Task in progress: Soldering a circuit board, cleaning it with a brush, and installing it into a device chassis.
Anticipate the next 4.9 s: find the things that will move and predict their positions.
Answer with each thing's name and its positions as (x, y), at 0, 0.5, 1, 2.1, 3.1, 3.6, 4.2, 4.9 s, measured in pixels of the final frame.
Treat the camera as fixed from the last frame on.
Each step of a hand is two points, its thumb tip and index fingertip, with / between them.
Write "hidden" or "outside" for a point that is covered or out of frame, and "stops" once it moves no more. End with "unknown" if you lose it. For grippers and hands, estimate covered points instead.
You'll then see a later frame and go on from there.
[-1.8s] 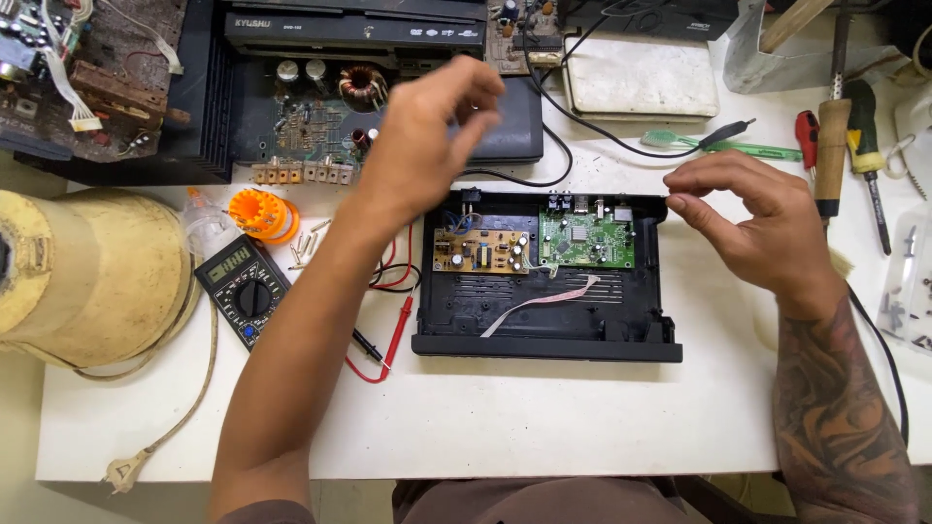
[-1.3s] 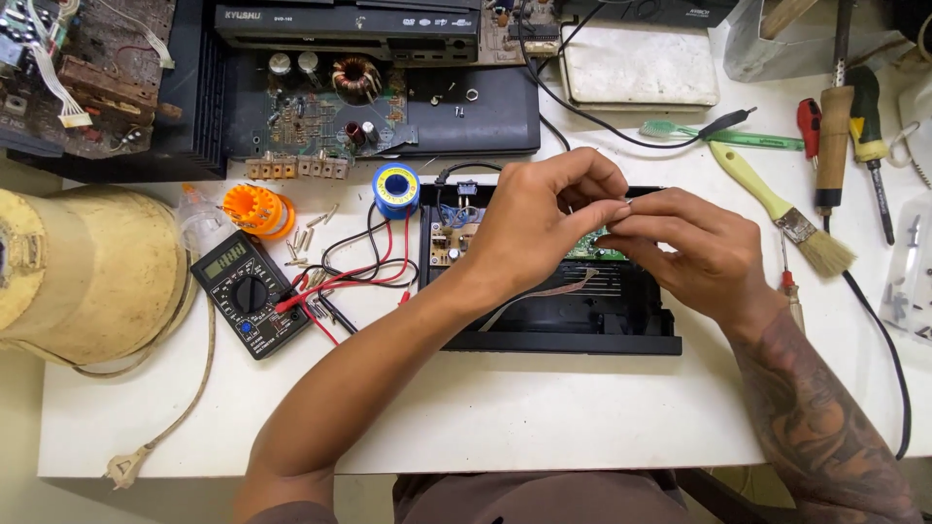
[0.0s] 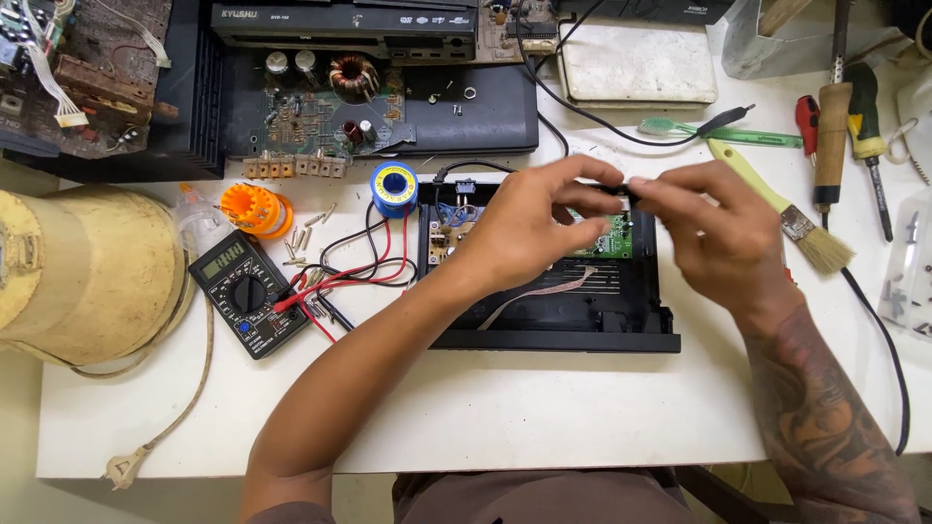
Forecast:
small metal screw: (626, 229) (628, 245) (630, 259) (625, 254) (621, 250) hidden hidden hidden
left hand: (607, 230)/(620, 188) (574, 258)/(593, 188) (555, 245)/(588, 189) (547, 259)/(585, 192) (618, 255)/(633, 241) (447, 107)/(471, 98) (416, 99)/(437, 66) (423, 101)/(442, 82)
right hand: (657, 193)/(637, 179) (657, 254)/(650, 241) (638, 263)/(627, 247) (640, 267)/(628, 248) (632, 254)/(628, 245) (616, 268)/(622, 236) stops

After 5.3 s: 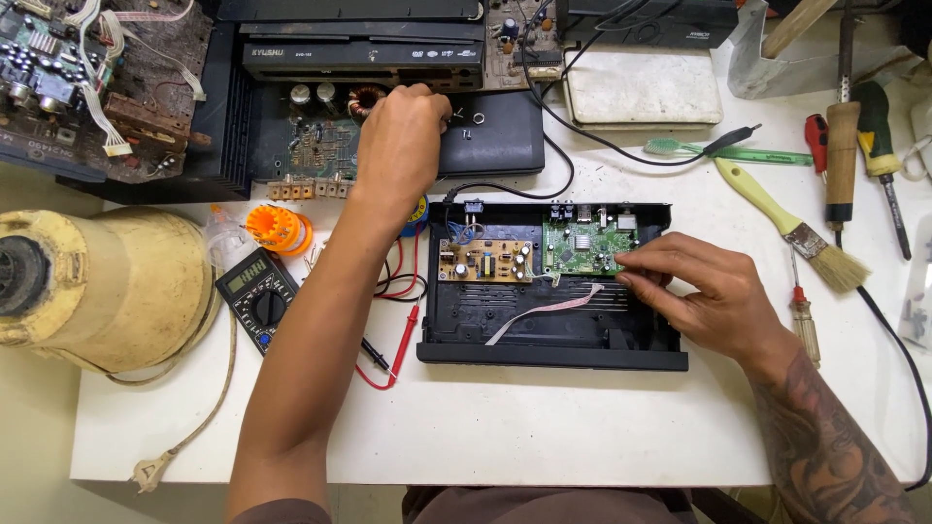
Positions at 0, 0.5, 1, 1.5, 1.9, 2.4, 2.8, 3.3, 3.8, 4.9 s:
small metal screw: hidden hidden (646, 256) (633, 273) hidden hidden hidden hidden hidden hidden
left hand: (421, 127)/(439, 125) (562, 186)/(567, 188) (642, 254)/(645, 256) (580, 265)/(585, 186) (575, 276)/(591, 202) (575, 275)/(591, 201) (573, 278)/(591, 199) (572, 277)/(590, 198) (571, 277)/(589, 198) (570, 277)/(598, 200)
right hand: (623, 283)/(617, 256) (651, 264)/(669, 236) (642, 265)/(653, 250) (652, 283)/(635, 269) (648, 282)/(631, 268) (661, 283)/(631, 265) (637, 281)/(630, 266) (633, 278)/(637, 263) (641, 286)/(633, 264) (655, 282)/(631, 266)

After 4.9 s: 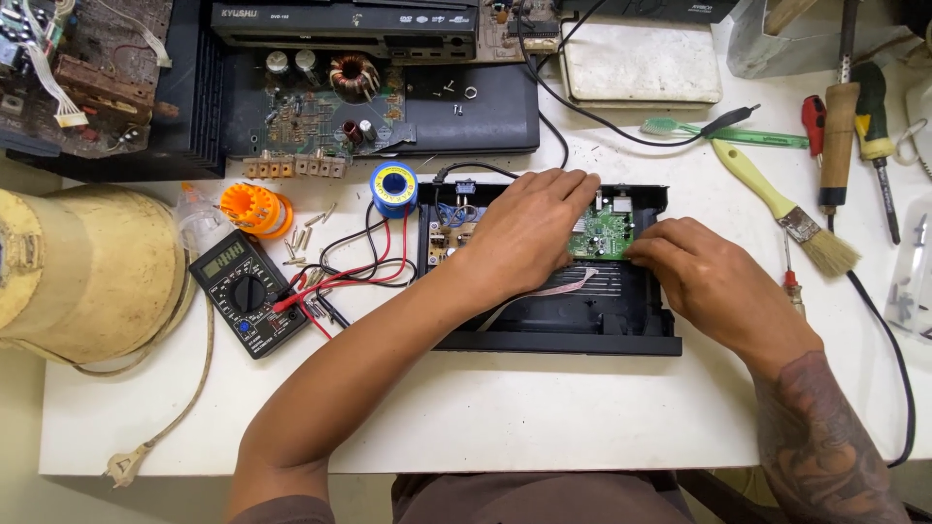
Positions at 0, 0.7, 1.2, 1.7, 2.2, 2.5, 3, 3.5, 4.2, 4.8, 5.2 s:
left hand: (565, 260)/(596, 180) (552, 257)/(595, 178) (553, 258)/(593, 177) (567, 263)/(591, 179) (555, 249)/(593, 177) (556, 241)/(594, 176) (556, 232)/(592, 175) (559, 232)/(592, 176) (558, 229)/(589, 171) (553, 244)/(584, 184) (550, 241)/(582, 180)
right hand: (652, 264)/(628, 248) (644, 261)/(641, 241) (648, 255)/(645, 240) (649, 257)/(646, 244) (644, 264)/(636, 249) (645, 260)/(637, 245) (643, 261)/(631, 249) (642, 263)/(631, 249) (641, 257)/(632, 239) (636, 258)/(627, 237) (640, 244)/(622, 236)

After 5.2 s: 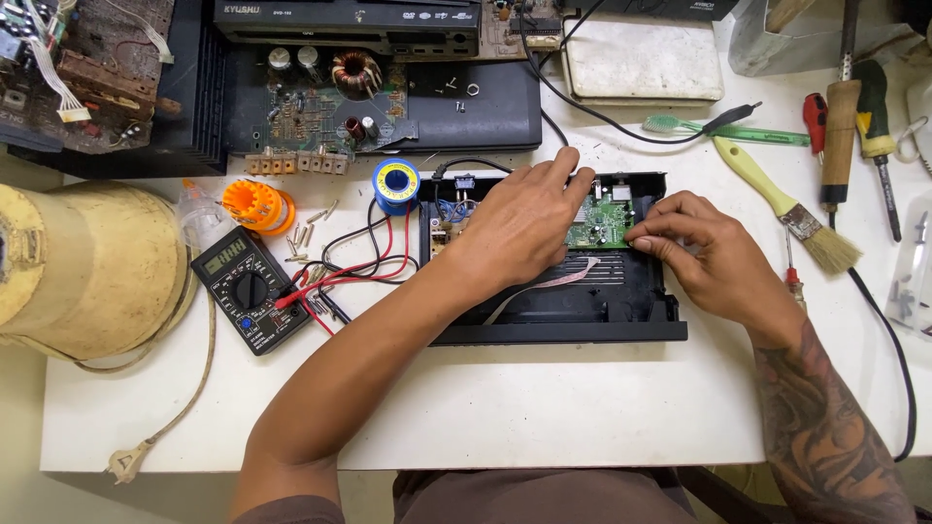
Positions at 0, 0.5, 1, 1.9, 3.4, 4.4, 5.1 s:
right hand: (641, 242)/(624, 234) (636, 244)/(623, 233) (636, 251)/(632, 235) (632, 264)/(629, 231) (643, 247)/(639, 232) (636, 246)/(634, 229) (636, 245)/(633, 229)

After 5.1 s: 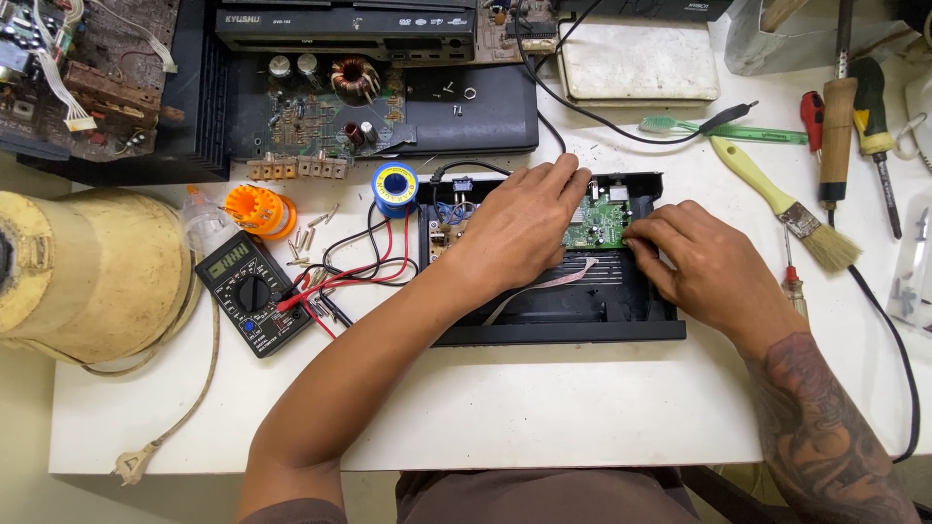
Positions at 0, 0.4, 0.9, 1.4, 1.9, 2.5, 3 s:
left hand: (550, 244)/(584, 176) (551, 245)/(583, 176) (555, 250)/(583, 177) (572, 231)/(584, 165) (536, 252)/(570, 172) (544, 244)/(552, 224) (551, 264)/(555, 169)

